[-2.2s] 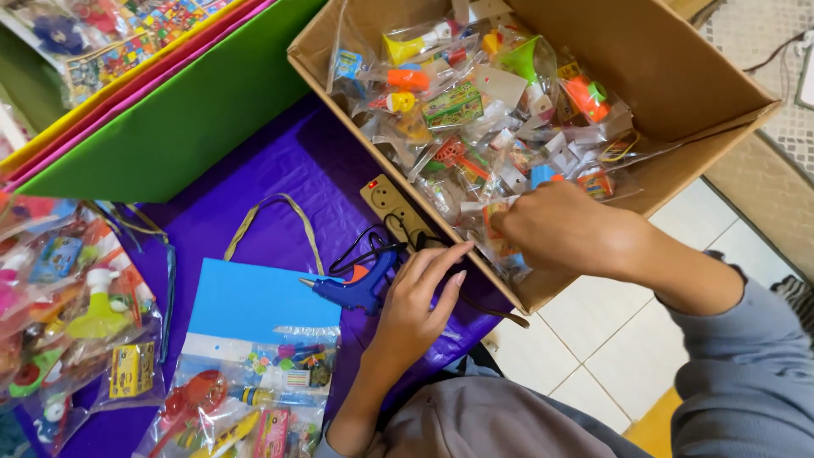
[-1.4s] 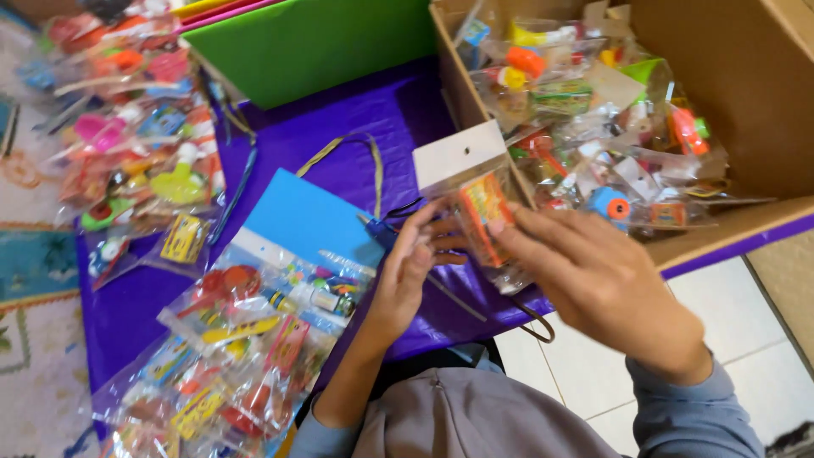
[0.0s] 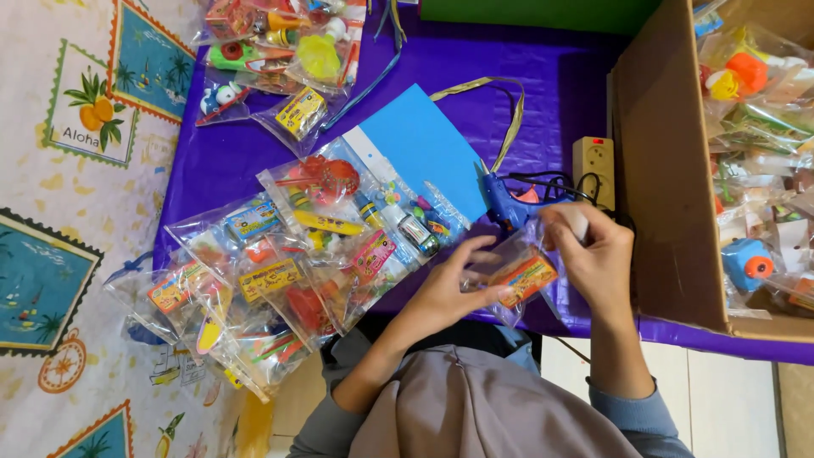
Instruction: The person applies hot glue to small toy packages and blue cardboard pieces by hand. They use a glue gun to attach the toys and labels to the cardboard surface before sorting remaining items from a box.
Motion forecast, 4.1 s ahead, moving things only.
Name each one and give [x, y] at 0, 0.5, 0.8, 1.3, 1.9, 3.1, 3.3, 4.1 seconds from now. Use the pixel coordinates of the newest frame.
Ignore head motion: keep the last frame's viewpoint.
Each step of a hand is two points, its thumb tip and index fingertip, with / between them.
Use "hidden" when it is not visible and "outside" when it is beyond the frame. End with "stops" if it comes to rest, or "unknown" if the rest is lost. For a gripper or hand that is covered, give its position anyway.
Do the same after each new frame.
orange toy in clear bag with white header: [527, 271] [496, 302] [481, 293] [475, 290] [305, 254] [332, 242] [338, 242] [354, 241]
blue hot glue gun: [507, 204] [507, 204] [507, 204] [507, 204] [503, 203] [461, 176] [455, 169] [448, 162]
left hand: [508, 296]/[493, 239] [509, 280]/[499, 240] [483, 281]/[489, 251] [487, 248]/[483, 247] [297, 178]/[307, 191] [357, 192]/[365, 187] [377, 195]/[384, 192] [394, 205]/[380, 182]
right hand: [547, 220]/[540, 218] [500, 246]/[493, 240] [511, 242]/[518, 239] [495, 232]/[498, 232] [545, 227]/[518, 193] [462, 195]/[463, 169] [459, 187]/[454, 160] [456, 183]/[448, 155]

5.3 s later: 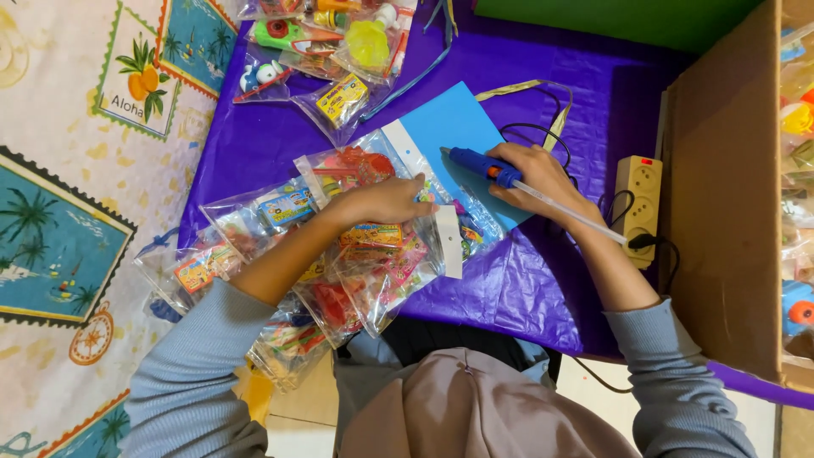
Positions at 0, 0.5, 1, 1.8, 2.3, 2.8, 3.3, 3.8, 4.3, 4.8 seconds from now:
blue hot glue gun: [486, 168] [488, 168] [491, 174] [494, 181] [495, 185] stops
right hand: [493, 190]/[488, 161] [493, 192]/[490, 160] [496, 195]/[493, 164] [501, 201]/[497, 172] [501, 205]/[498, 175] [502, 208]/[499, 177] [497, 207]/[501, 182] [494, 209]/[504, 187] stops

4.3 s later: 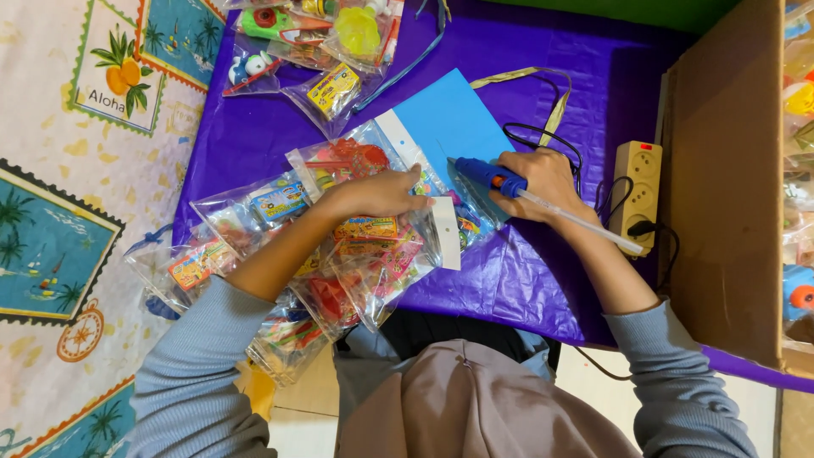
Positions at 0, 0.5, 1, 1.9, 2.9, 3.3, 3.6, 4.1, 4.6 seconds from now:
orange toy in clear bag with white header: [380, 230] [380, 231] [380, 231] [381, 198] [407, 197] [409, 194] [417, 196] stops
blue hot glue gun: [491, 177] [492, 177] [493, 179] [497, 135] [478, 143] [476, 140] stops
left hand: [427, 199]/[415, 170] [426, 199]/[415, 169] [427, 200]/[416, 170] [414, 144]/[410, 139] [421, 147]/[414, 148] [423, 150]/[409, 141] [435, 147]/[429, 130] [422, 160]/[426, 146] [439, 160]/[432, 154]
right hand: [492, 197]/[503, 177] [491, 196]/[506, 178] [494, 198]/[508, 180] [498, 155]/[516, 166] [463, 175]/[475, 165] stops

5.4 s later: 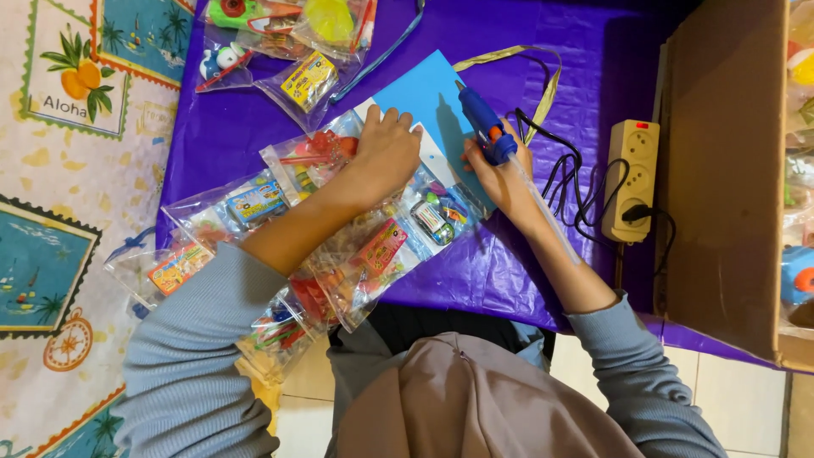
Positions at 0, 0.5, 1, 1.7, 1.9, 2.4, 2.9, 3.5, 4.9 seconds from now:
orange toy in clear bag with white header: [402, 191] [401, 194] [383, 187] [389, 190] [391, 190] [394, 192] [374, 181] stops
blue hot glue gun: [486, 123] [485, 127] [484, 129] [486, 129] [482, 131] [497, 130] [502, 130] [521, 141] [521, 146]
left hand: [411, 152]/[413, 134] [411, 154]/[415, 138] [407, 140]/[415, 135] [417, 155]/[417, 143] [410, 161]/[415, 150] [439, 159]/[427, 148] [442, 172]/[428, 173] [437, 171]/[431, 164] [451, 178]/[428, 170]
right hand: [461, 141]/[467, 149] [463, 143]/[468, 144] [464, 146]/[469, 149] [466, 147]/[470, 146] [466, 150]/[473, 148] [474, 142]/[470, 153] [475, 147]/[474, 155] [493, 157]/[488, 168] [495, 162]/[492, 173]

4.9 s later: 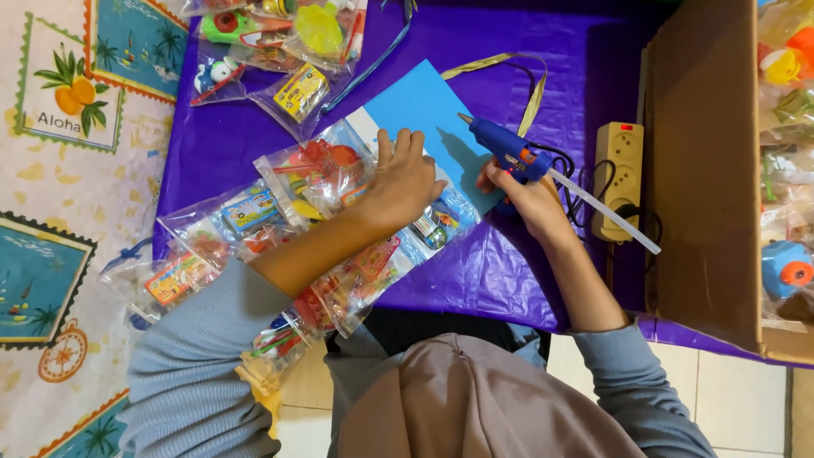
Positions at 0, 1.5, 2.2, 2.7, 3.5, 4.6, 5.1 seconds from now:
orange toy in clear bag with white header: [364, 192] [374, 205] stops
blue hot glue gun: [510, 150] [510, 185] [479, 181] [482, 184] [479, 191] [480, 196] [472, 206]
left hand: [443, 183]/[421, 175] [438, 152]/[422, 172] [428, 141]/[422, 164] [427, 142]/[423, 160] [434, 149]/[423, 172] stops
right hand: [485, 166]/[482, 177] [485, 198]/[500, 219] [469, 203]/[478, 197] [472, 207]/[483, 204] [472, 206]/[485, 206] [473, 209]/[489, 210] [479, 227]/[482, 208]

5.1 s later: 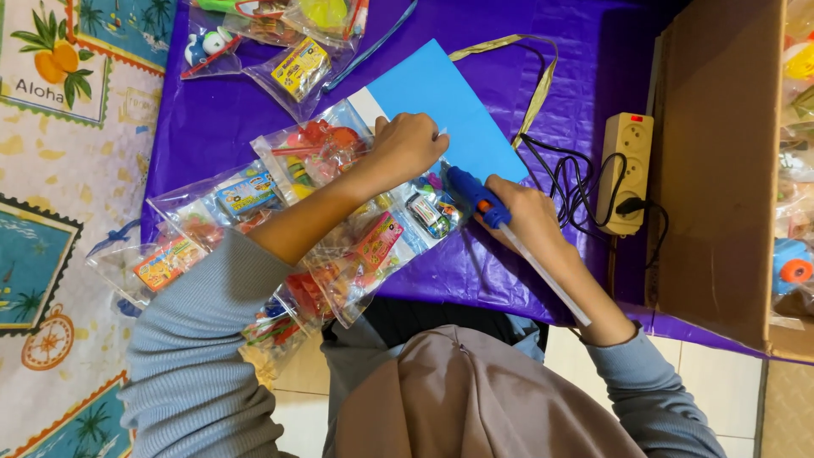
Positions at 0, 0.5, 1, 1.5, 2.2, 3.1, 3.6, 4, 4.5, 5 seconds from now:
orange toy in clear bag with white header: [373, 197] [372, 199] [371, 194] [369, 174] stops
blue hot glue gun: [477, 196] [472, 206] [497, 183] [546, 155] [547, 151] [550, 153] [554, 150] [555, 151] [552, 166] [546, 174]
left hand: [445, 135]/[428, 160] [444, 137]/[429, 158] [444, 143]/[431, 159] [447, 180]/[434, 168] [450, 180]/[437, 162] [458, 186]/[436, 160] [447, 187]/[450, 133] [452, 193]/[450, 142] [443, 178]/[440, 160] [441, 166]/[435, 166]
right hand: [484, 218]/[487, 198] [481, 217]/[482, 194] [493, 207]/[498, 195] [530, 178]/[514, 169] [525, 207]/[513, 180] [527, 186]/[520, 169] [532, 181]/[520, 160] [531, 182]/[523, 167] [532, 189]/[526, 188] [525, 192]/[520, 204]

